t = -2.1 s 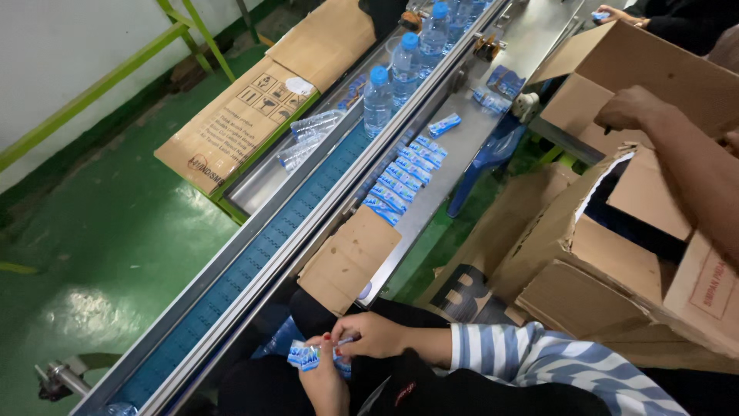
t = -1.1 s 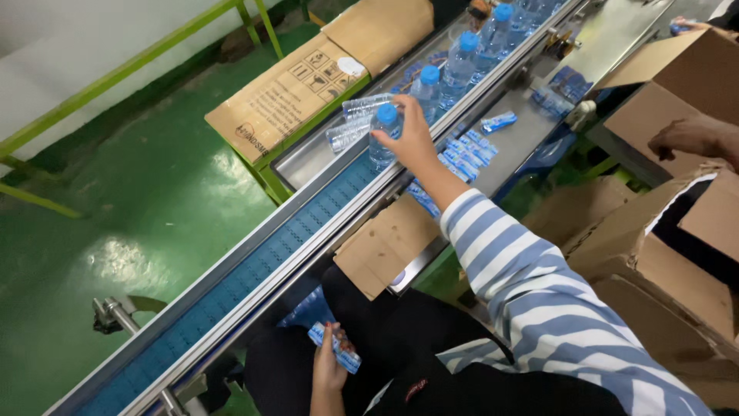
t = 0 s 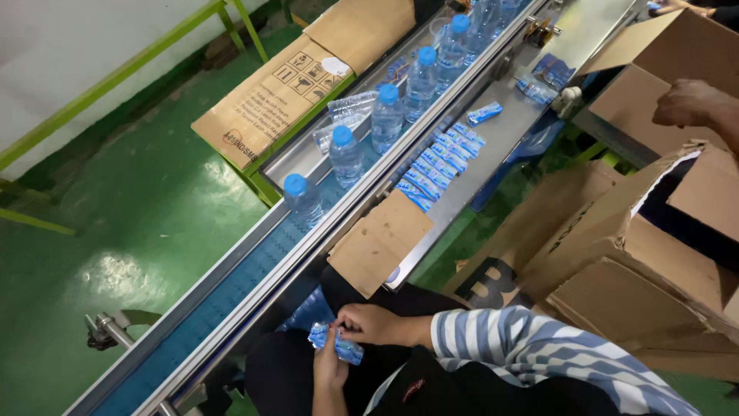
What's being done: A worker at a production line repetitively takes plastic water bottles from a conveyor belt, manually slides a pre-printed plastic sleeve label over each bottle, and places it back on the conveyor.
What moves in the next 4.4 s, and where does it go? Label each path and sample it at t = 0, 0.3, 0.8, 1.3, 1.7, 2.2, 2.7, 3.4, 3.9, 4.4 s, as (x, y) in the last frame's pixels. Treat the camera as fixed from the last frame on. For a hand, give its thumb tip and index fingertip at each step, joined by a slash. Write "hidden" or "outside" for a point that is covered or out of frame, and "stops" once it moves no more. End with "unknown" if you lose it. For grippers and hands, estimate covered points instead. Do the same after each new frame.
blue sleeve label: hidden hidden (350, 333) (347, 330) (349, 330) (350, 327) (349, 325) (305, 189) hidden hidden
right hand: (338, 343)/(334, 332) (337, 341)/(340, 335) (336, 337)/(337, 333) (339, 331)/(337, 327) (340, 330)/(335, 328) (340, 328)/(338, 327) (340, 325)/(338, 324) (300, 195)/(295, 170) (266, 254)/(254, 196) (341, 361)/(332, 326)

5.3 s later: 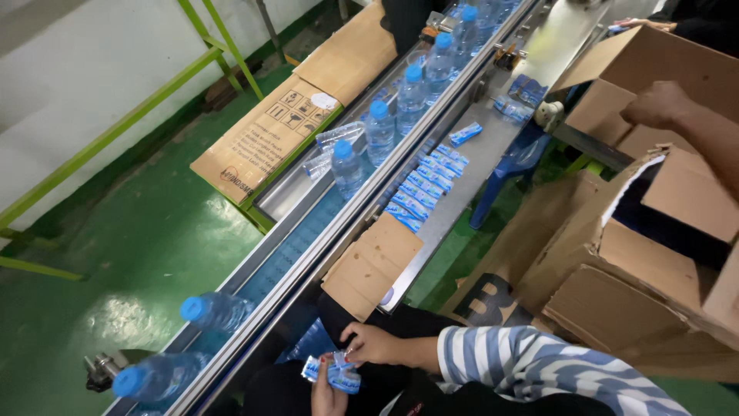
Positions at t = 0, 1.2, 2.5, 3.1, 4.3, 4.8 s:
blue sleeve label: (343, 359) (374, 254) hidden hidden hidden hidden
blue sleeve label: hidden hidden hidden hidden (349, 363) (340, 134)
right hand: (340, 367)/(337, 347) (375, 245)/(366, 249) (337, 330)/(329, 313) (351, 368)/(351, 366) (351, 364)/(350, 363) (356, 144)/(360, 150)

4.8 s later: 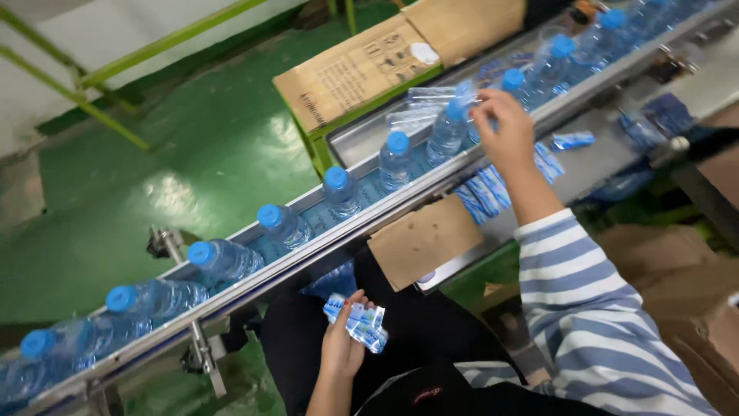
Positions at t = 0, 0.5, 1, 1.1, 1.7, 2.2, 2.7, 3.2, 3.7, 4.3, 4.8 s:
bunch of blue sleeve labels: (356, 322) (369, 302) (380, 297) (380, 297) (371, 297) (373, 299) (360, 302) (374, 307) stops
blue sleeve label: hidden hidden (465, 126) (440, 138) hidden hidden hidden hidden hidden hidden hidden
blue sleeve label: hidden hidden hidden hidden hidden hidden hidden (410, 244) (427, 136) hidden hidden
blue sleeve label: hidden hidden hidden hidden hidden hidden hidden hidden hidden (432, 226) (453, 120)
left hand: (348, 308)/(360, 299) (367, 285)/(374, 278) (372, 282)/(381, 270) (373, 279)/(382, 270) (368, 279)/(375, 275) (363, 281)/(375, 271) (347, 288)/(359, 278) (356, 290)/(375, 282) (358, 291)/(368, 281) (363, 292)/(377, 281) (364, 292)/(377, 283)
right hand: (476, 114)/(478, 122) (421, 225)/(427, 197) (463, 138)/(468, 145) (429, 148)/(440, 152) (374, 206)/(394, 143) (426, 169)/(431, 177) (339, 215)/(353, 156) (419, 243)/(414, 241) (409, 159)/(438, 113) (438, 222)/(441, 236) (437, 137)/(470, 90)

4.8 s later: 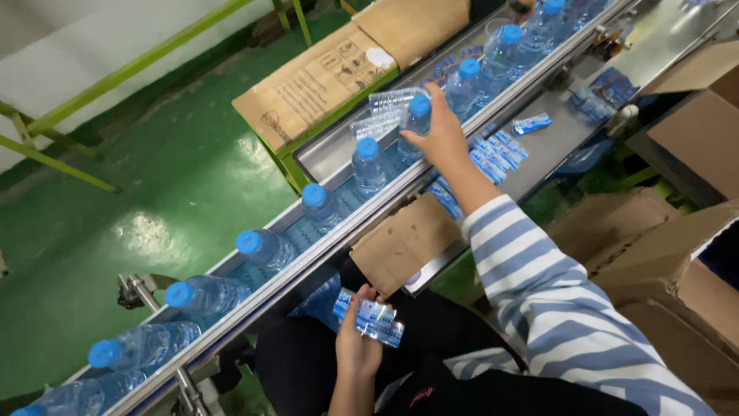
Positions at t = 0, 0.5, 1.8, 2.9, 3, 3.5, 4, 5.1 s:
bunch of blue sleeve labels: (368, 318) (371, 322) (373, 324) (375, 324) (376, 326) (386, 324) (381, 325) (372, 340)
blue sleeve label: hidden hidden hidden hidden hidden (403, 284) (437, 89) hidden
left hand: (355, 305)/(366, 293) (359, 310)/(370, 298) (367, 305)/(367, 303) (371, 308)/(375, 301) (373, 311)/(376, 303) (380, 303)/(384, 303) (377, 304)/(377, 304) (374, 320)/(368, 321)
right hand: (403, 140)/(427, 91) (371, 165)/(383, 109) (404, 298)/(400, 286) (391, 316)/(393, 315) (391, 314)/(395, 313) (411, 281)/(412, 283) (431, 96)/(433, 94) (348, 171)/(357, 161)

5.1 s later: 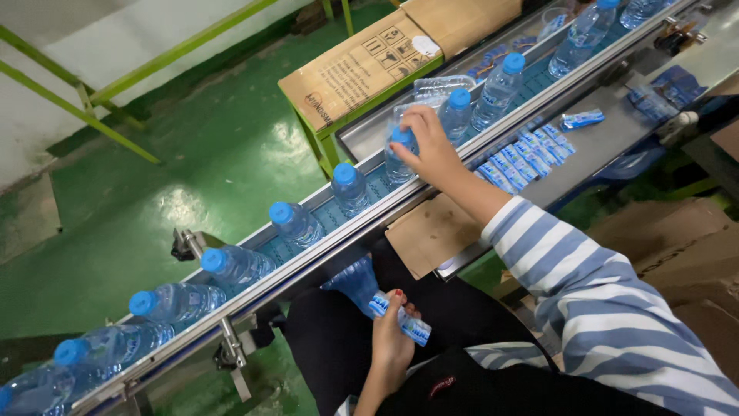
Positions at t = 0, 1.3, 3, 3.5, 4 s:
bunch of blue sleeve labels: (400, 318) (388, 324) hidden hidden (379, 314)
left hand: (403, 299)/(397, 299) (382, 307)/(386, 298) unknown
right hand: (394, 148)/(404, 139) (317, 256)/(314, 198) (391, 304)/(389, 300) (397, 297)/(395, 295) (397, 299)/(393, 294)

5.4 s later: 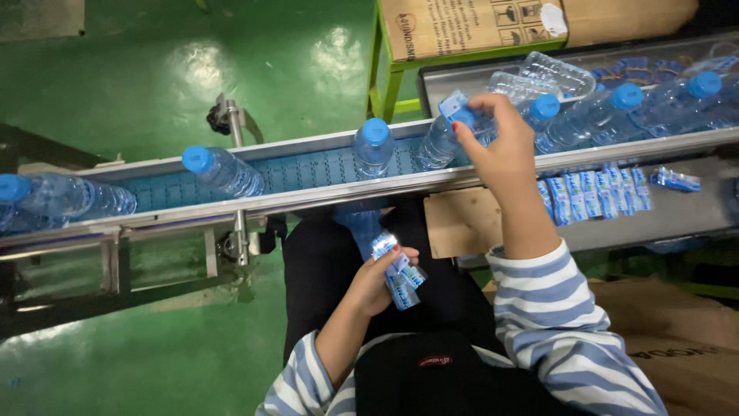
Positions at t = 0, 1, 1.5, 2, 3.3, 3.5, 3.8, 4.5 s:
bunch of blue sleeve labels: (397, 270) (381, 272) (353, 258) (361, 256) (369, 258) (363, 258) (380, 259) (378, 259)
blue sleeve label: hidden hidden (362, 260) (398, 141) hidden hidden hidden hidden
left hand: (398, 254)/(414, 258) (380, 255)/(397, 258) (359, 243)/(364, 242) (353, 241)/(369, 234) (366, 244)/(379, 241) (364, 242)/(371, 238) (380, 240)/(387, 238) (381, 242)/(386, 237)
right hand: (457, 131)/(473, 111) (337, 180)/(351, 115) (370, 269)/(370, 256) (392, 151)/(412, 152) (386, 172)/(417, 113) (377, 221)/(402, 178) (420, 242)/(418, 237) (410, 196)/(444, 158)

